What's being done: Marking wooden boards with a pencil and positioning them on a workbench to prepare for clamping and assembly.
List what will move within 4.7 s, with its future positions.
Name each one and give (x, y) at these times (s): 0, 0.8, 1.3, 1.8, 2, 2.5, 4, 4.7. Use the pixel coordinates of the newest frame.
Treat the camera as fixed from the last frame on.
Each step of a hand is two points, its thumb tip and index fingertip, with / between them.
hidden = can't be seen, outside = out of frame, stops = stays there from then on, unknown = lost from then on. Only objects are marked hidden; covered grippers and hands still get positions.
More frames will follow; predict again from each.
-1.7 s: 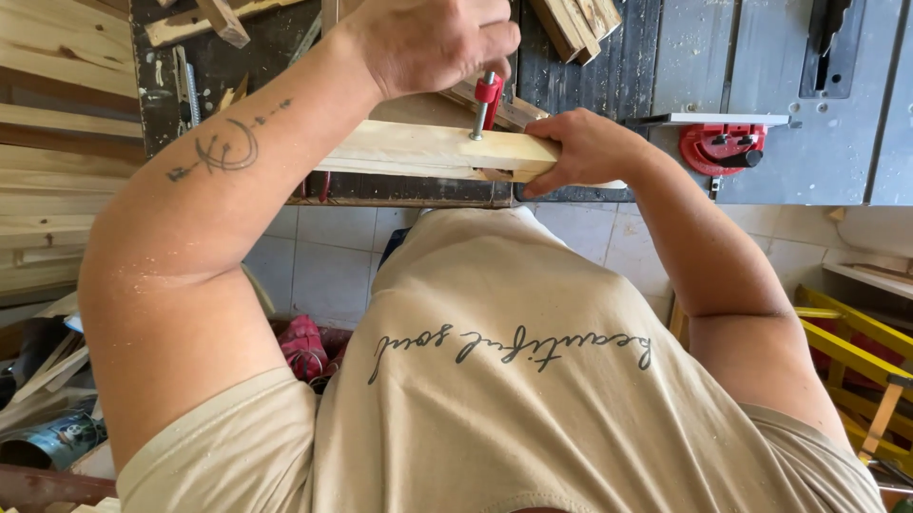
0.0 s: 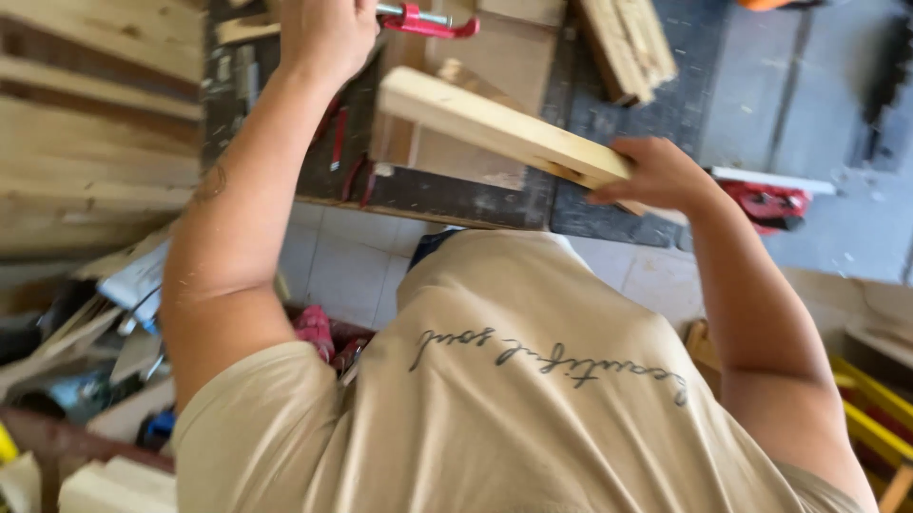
red C-clamp: (425, 23) (304, 79) (314, 93) stops
pale pine board: (525, 140) (508, 144) (504, 208) (513, 229) (519, 229) (531, 207) (524, 184) (525, 182)
dark notched wooden template: (492, 93) (492, 93) (492, 93) (492, 93) (560, 73) (587, 68) (531, 110) (528, 100)
left hand: outside/(344, 16) (266, 106)/(275, 108) (377, 181)/(357, 127) (422, 232)/(439, 203) (424, 227)/(440, 200) (452, 223)/(442, 178) (417, 201)/(428, 178) (417, 202)/(432, 169)
right hand: (592, 197)/(615, 180) (564, 226)/(551, 220) (562, 270)/(564, 261) (559, 242)/(563, 224) (587, 197)/(597, 183) (608, 175)/(629, 142) (592, 208)/(589, 193) (594, 210)/(590, 188)

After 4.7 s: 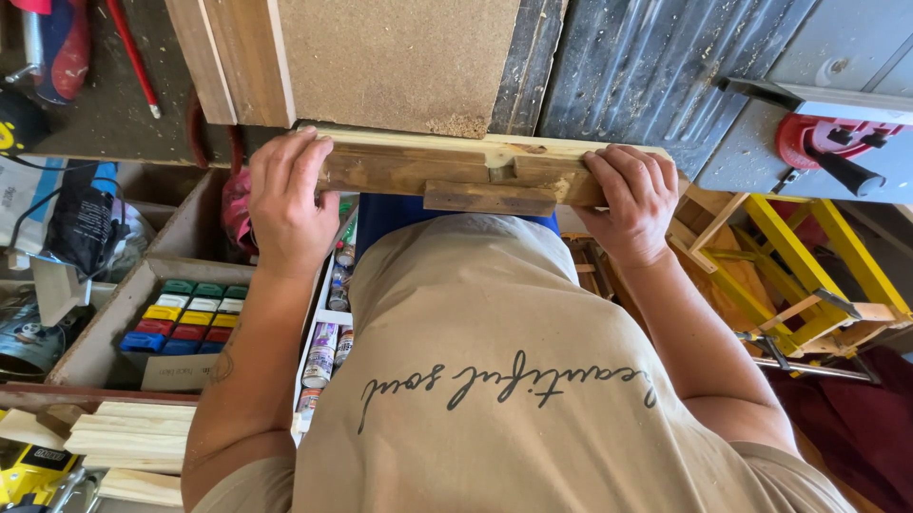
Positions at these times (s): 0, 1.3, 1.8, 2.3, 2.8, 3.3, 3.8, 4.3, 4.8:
pale pine board: (485, 145) (647, 120) (542, 144) (522, 143) (490, 164) (492, 157) (501, 143) stops
dark notched wooden template: (482, 178) (323, 139) (379, 166) (282, 189) (417, 165) (485, 240) (514, 173) (517, 140) (513, 118)
left hand: (320, 175)/(328, 144) (229, 286)/(201, 218) (230, 267)/(207, 207) (187, 271)/(173, 208) (249, 242)/(207, 186) (354, 193)/(329, 154) (326, 159)/(346, 130) (319, 164)/(351, 129) (314, 154)/(351, 125)
right hand: (587, 181)/(587, 156) (549, 208)/(551, 151) (441, 159)/(418, 131) (530, 160)/(546, 92) (527, 192)/(543, 126) (622, 212)/(671, 179) (648, 197)/(664, 159) (650, 198)/(655, 165) (646, 191)/(652, 164)

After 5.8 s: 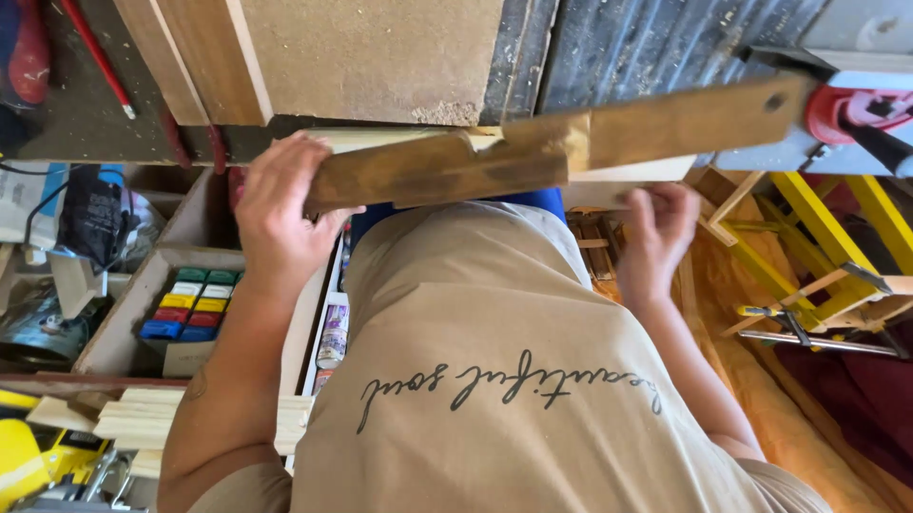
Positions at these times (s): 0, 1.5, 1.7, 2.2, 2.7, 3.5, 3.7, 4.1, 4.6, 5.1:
pale pine board: (492, 140) (586, 244) (505, 176) (559, 154) (574, 158) (506, 127) (513, 129) (515, 123) (504, 144) (506, 149)
dark notched wooden template: (528, 151) (379, 128) (312, 123) (353, 150) (494, 168) (505, 172) (515, 175) (516, 168) (512, 137) (512, 148)
left hand: (368, 190)/(329, 153) (253, 277)/(200, 220) (253, 282)/(193, 234) (277, 291)/(212, 247) (343, 222)/(296, 192) (354, 183)/(352, 156) (342, 173)/(362, 149) (345, 181)/(343, 142) (352, 176)/(336, 106) (352, 163)/(342, 114)
right hand: (638, 187)/(656, 187) (619, 135)/(619, 74) (489, 177)/(493, 110) (470, 192)/(448, 129) (628, 188)/(717, 86) (639, 170)/(652, 140) (652, 175)/(664, 144) (655, 175)/(674, 139) (659, 178)/(677, 110) (649, 178)/(666, 129)

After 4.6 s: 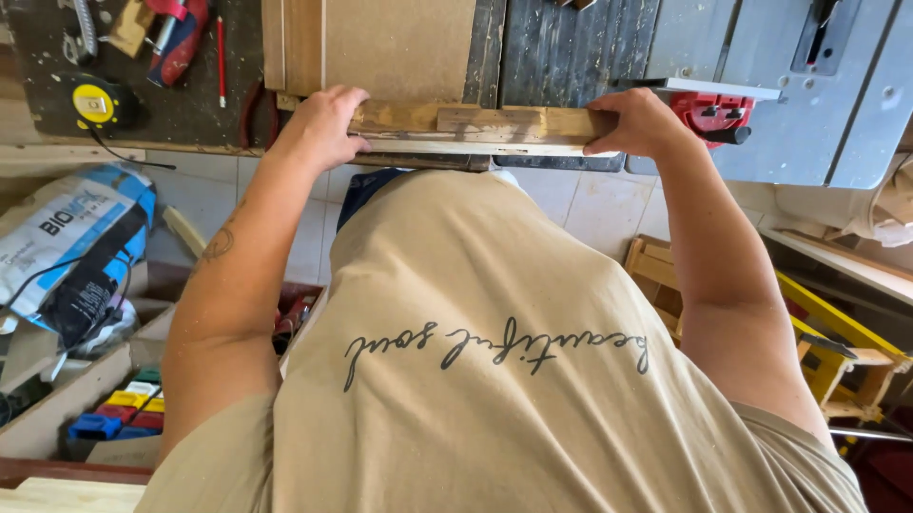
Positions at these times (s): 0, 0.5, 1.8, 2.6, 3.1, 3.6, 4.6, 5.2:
pale pine board: (478, 147) (479, 154) (464, 131) (450, 157) (453, 149) (453, 156) (430, 123) (416, 115)
dark notched wooden template: (482, 123) (483, 135) (459, 145) (447, 140) (452, 124) (453, 135) (437, 140) (427, 133)
left hand: (367, 151)/(365, 97) (367, 149)/(368, 101) (335, 153)/(341, 108) (328, 150)/(340, 111) (330, 155)/(338, 112) (341, 159)/(343, 114) (346, 145)/(331, 130) (349, 143)/(329, 130)
right hand: (588, 152)/(588, 113) (583, 163)/(585, 126) (565, 164)/(567, 131) (542, 168)/(546, 128) (554, 154)/(554, 125) (551, 160)/(547, 123) (519, 153)/(512, 123) (441, 152)/(427, 116)

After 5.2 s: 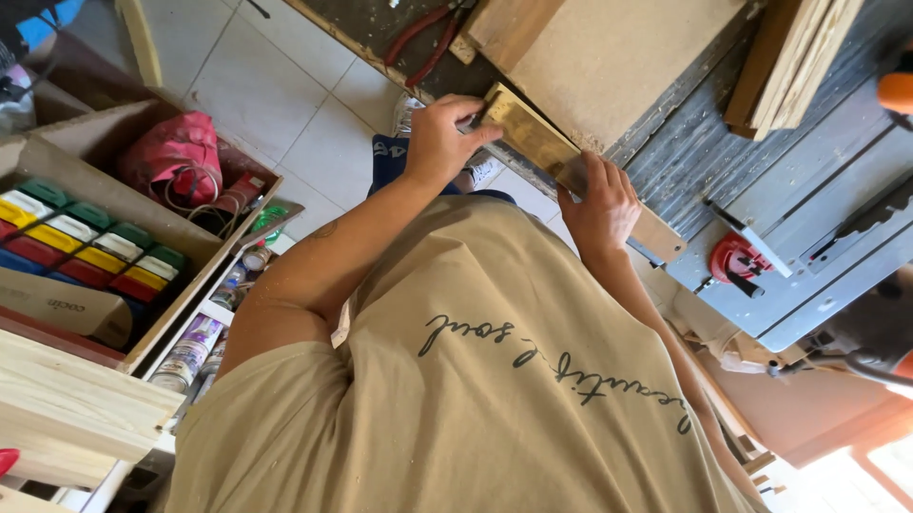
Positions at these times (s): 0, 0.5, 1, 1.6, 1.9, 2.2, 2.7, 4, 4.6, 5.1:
pale pine board: (562, 135) (550, 126) (551, 122) (561, 134) (566, 140) (581, 155) (586, 158) (600, 173) (601, 173) (597, 163)
dark notched wooden template: (578, 171) (568, 166) (569, 165) (568, 168) (566, 164) (578, 175) (584, 181) (583, 185) (590, 185) (592, 184)
red pencil: hidden hidden outside (482, 113) (484, 112) (485, 109) (473, 124) (468, 118) (472, 122) (477, 121)
left hand: (505, 134)/(488, 106) (426, 23)/(419, 14) (410, 2)/outside (481, 101)/(509, 94) (482, 105)/(506, 97) (468, 102)/(497, 98) (497, 123)/(480, 111) (487, 121)/(470, 109) (491, 127)/(476, 117) (497, 128)/(481, 122)
right hand: (565, 185)/(584, 154) (563, 183)/(583, 155) (563, 182)/(583, 155) (563, 180)/(583, 152) (569, 198)/(597, 159) (604, 216)/(627, 188) (606, 213)/(624, 187) (595, 211)/(626, 182) (602, 211)/(621, 183) (606, 204)/(622, 180)

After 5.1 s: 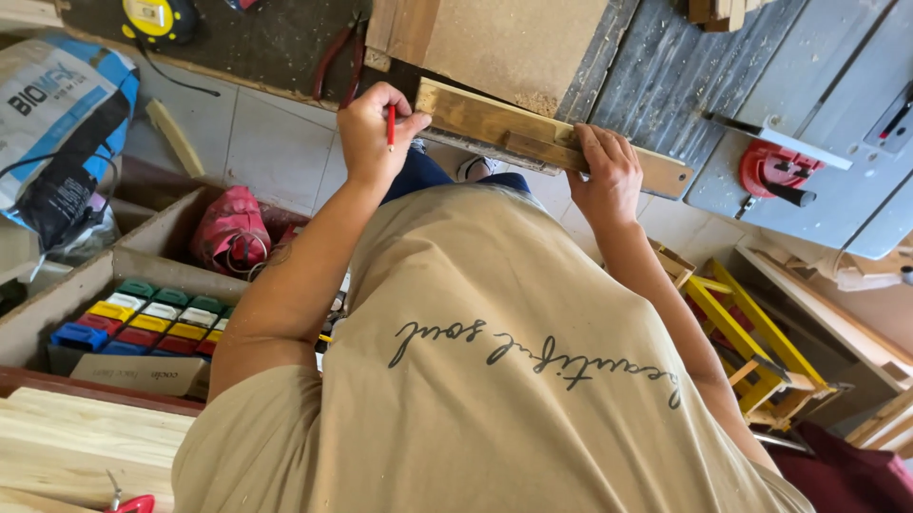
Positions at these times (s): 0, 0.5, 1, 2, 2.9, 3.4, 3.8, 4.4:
pale pine board: (542, 118) (541, 118) (560, 131) (565, 129) (567, 132) (568, 132) (650, 149) (567, 132)
dark notched wooden template: (545, 141) (545, 139) (554, 150) (563, 151) stops
red pencil: (391, 123) (399, 121) (519, 83) (563, 96) (571, 104) hidden hidden hidden
left hand: (429, 119)/(407, 120) (426, 118)/(411, 113) (544, 110)/(536, 111) (562, 90)/(561, 109) (581, 119)/(578, 121) (575, 121)/(573, 121) (593, 127)/(582, 127) (594, 116)/(581, 118)
right hand: (574, 156)/(577, 126) (574, 156)/(578, 126) (578, 162)/(582, 130) (584, 172)/(591, 131) stops

